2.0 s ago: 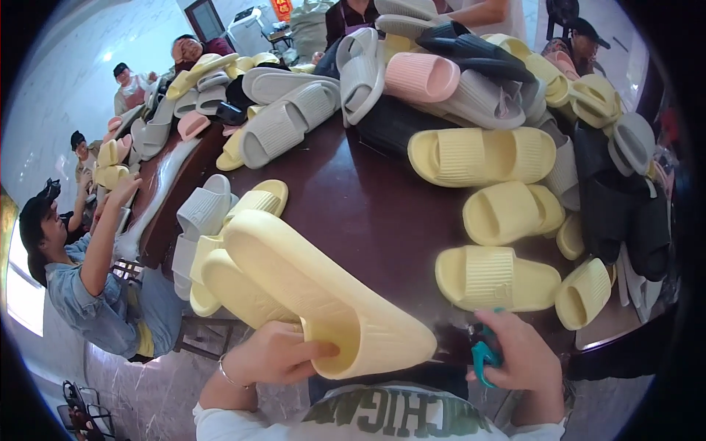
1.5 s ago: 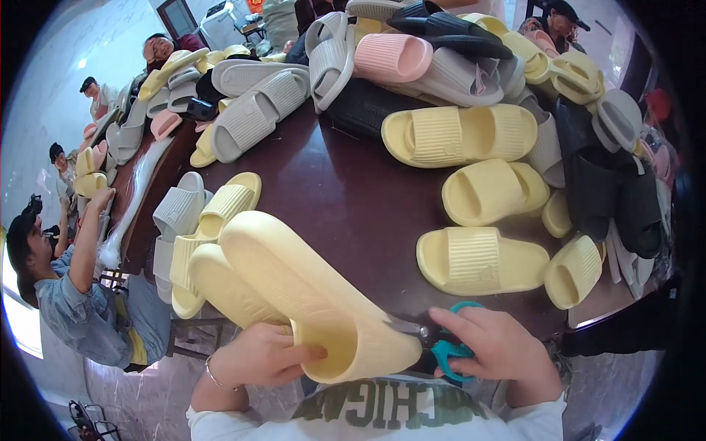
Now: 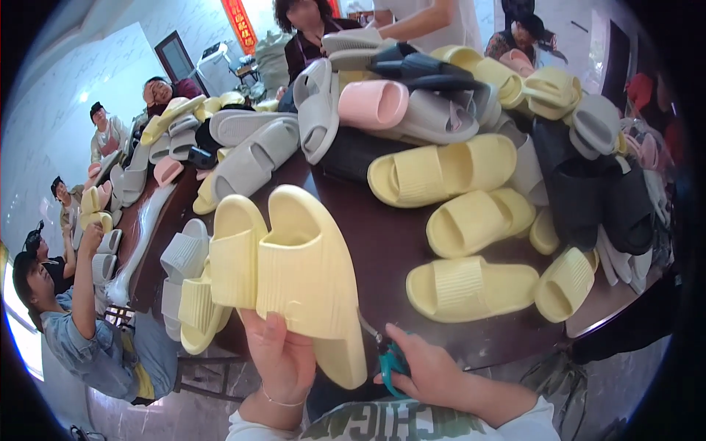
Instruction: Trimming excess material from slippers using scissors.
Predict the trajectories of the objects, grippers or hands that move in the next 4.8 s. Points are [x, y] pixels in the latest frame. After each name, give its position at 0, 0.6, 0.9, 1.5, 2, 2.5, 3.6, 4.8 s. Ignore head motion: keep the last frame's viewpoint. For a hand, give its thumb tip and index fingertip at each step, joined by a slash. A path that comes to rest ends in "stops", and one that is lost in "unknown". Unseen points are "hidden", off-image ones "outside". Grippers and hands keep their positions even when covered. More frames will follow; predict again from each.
teal-handled scissors: [386, 353] [444, 306] [483, 300] [518, 286] [467, 322] [421, 329] [267, 295] [441, 342]
yellow slipper: [311, 281] [359, 348] [392, 341] [404, 289] [369, 293] [355, 306] [229, 314] [210, 302]
yellow slipper: [235, 254] [329, 277] [351, 276] [275, 228] [265, 235] [302, 243] [222, 267] [238, 255]
left hand: [277, 315]/[251, 269] [359, 358]/[344, 303] [314, 299]/[291, 257] [295, 280]/[278, 256] [347, 311]/[296, 277] [327, 320]/[313, 284] [240, 363]/[217, 357] unknown
right hand: [382, 380]/[392, 325] [435, 324]/[446, 284] [468, 314]/[480, 282] [495, 296]/[516, 272] [445, 330]/[454, 305] [405, 344]/[416, 313] [261, 306]/[266, 280] [409, 371]/[421, 299]

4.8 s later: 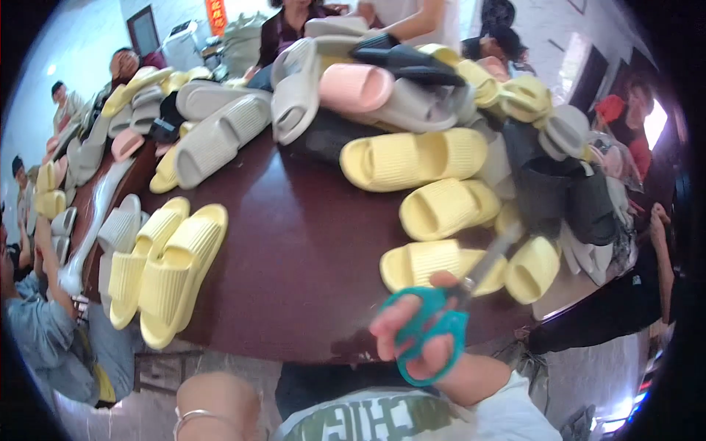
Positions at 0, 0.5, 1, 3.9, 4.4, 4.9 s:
teal-handled scissors: [443, 314] [457, 305] [460, 318] [447, 279] [477, 207] [486, 222]
yellow slipper: [436, 267] [436, 267] [436, 267] [388, 286] [397, 286] [397, 286]
yellow slipper: [484, 202] [484, 202] [484, 202] [484, 202] [467, 195] [473, 205]
right hand: [413, 348]/[419, 273] [441, 335]/[444, 281] [442, 347]/[446, 297] [431, 291]/[445, 259] [466, 207]/[482, 193] [470, 220]/[483, 203]

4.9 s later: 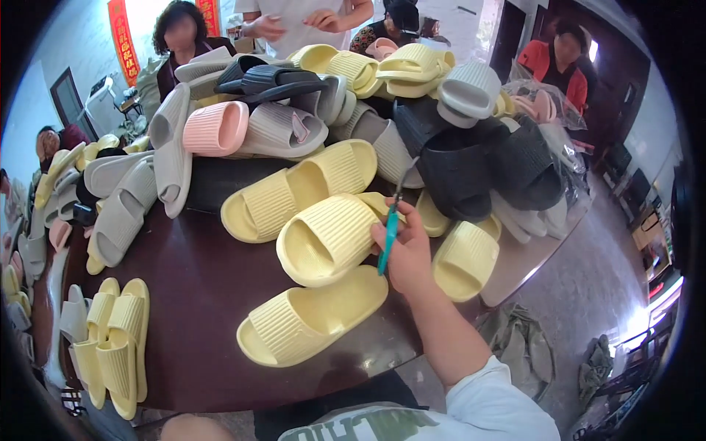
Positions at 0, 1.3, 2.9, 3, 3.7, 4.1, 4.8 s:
teal-handled scissors: [392, 224] [255, 312] [340, 258] [328, 262] [320, 285] [327, 277] [313, 284]
yellow slipper: [311, 318] hidden [217, 357] [214, 357] [202, 352] stops
yellow slipper: [329, 237] [218, 309] [318, 326] [311, 330] [259, 342] stops
yellow slipper: [375, 207] [325, 248] stops
right hand: [370, 229]/[385, 203] [253, 349]/[245, 286] [334, 264]/[329, 226] [324, 273]/[316, 236] [305, 298]/[305, 257] [312, 295]/[314, 256] [299, 302]/[300, 261]

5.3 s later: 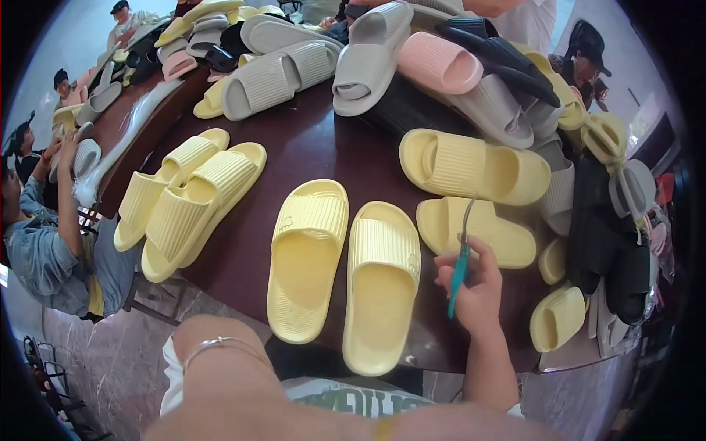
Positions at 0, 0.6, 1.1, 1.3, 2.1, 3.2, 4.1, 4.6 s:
teal-handled scissors: [461, 265] [443, 270] [433, 269] [429, 273] [419, 303] [414, 314] [421, 307] [411, 308]
yellow slipper: [307, 260] [307, 260] [311, 245] [300, 239] [214, 232] [217, 251] [268, 294] [260, 288]
yellow slipper: [382, 284] [382, 284] [379, 276] [363, 273] [309, 298] [305, 317] [337, 352] [330, 351]
right hand: [440, 270]/[462, 235] [429, 280]/[446, 239] [420, 278]/[437, 243] [419, 283]/[435, 241] [417, 328]/[426, 276] [423, 336]/[418, 292] [416, 334]/[425, 283] [409, 334]/[416, 286]

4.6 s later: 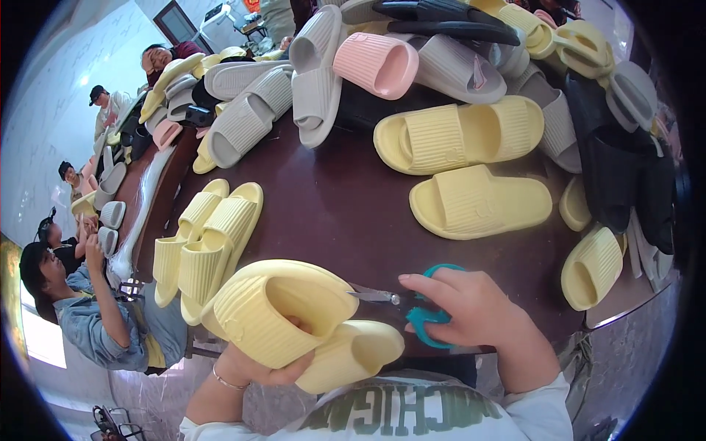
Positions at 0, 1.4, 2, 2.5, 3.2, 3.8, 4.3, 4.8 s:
teal-handled scissors: [410, 302] [453, 299] [453, 315] [461, 321] [482, 260] [389, 334] [386, 332] [383, 325]
yellow slipper: [281, 311] [299, 316] [310, 329] [314, 334] [262, 204] [312, 305] stops
yellow slipper: [351, 355] [376, 353] [386, 361] [395, 360] [326, 281] [283, 221] [277, 230] [277, 233]
left hand: [303, 362]/[305, 333] [318, 355]/[340, 352] [315, 359]/[331, 358] [317, 364]/[333, 361] [291, 278]/[286, 244] [264, 226]/[249, 211] [285, 237]/[237, 221] [293, 234]/[239, 222]
right hand: [418, 326]/[407, 280] [440, 316]/[434, 256] [463, 337]/[445, 282] [476, 345]/[456, 294] [472, 304]/[479, 228] [392, 367]/[398, 317] [388, 365]/[393, 315] [396, 356]/[396, 309]

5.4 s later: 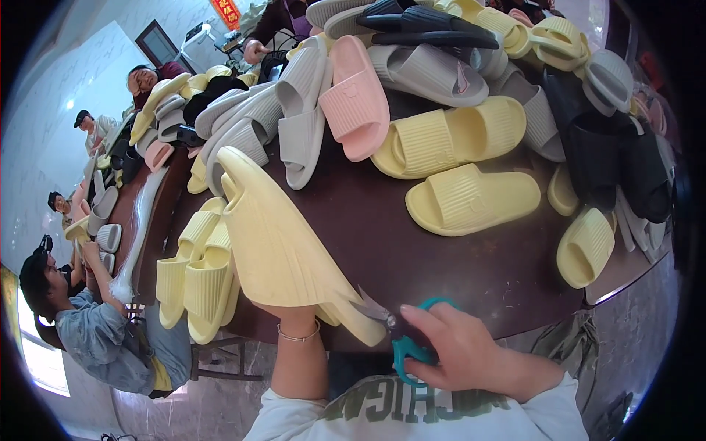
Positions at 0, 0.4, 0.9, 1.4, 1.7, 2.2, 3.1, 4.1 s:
teal-handled scissors: [399, 329] [395, 326] [416, 330] [378, 350] [369, 346] [394, 344] [448, 265] [478, 252]
yellow slipper: [328, 315] [329, 316] [284, 244] [301, 259] [306, 258] [303, 249] [342, 270] [264, 196]
yellow slipper: [285, 244] [285, 244] [229, 281] [232, 270] [239, 274] [238, 265] [385, 314] [384, 228]
right hand: [408, 359]/[407, 309] [406, 360]/[403, 307] [408, 366]/[415, 304] [393, 371]/[372, 334] [390, 359]/[365, 333] [395, 370]/[388, 324] [435, 275]/[443, 237] [458, 261]/[462, 233]

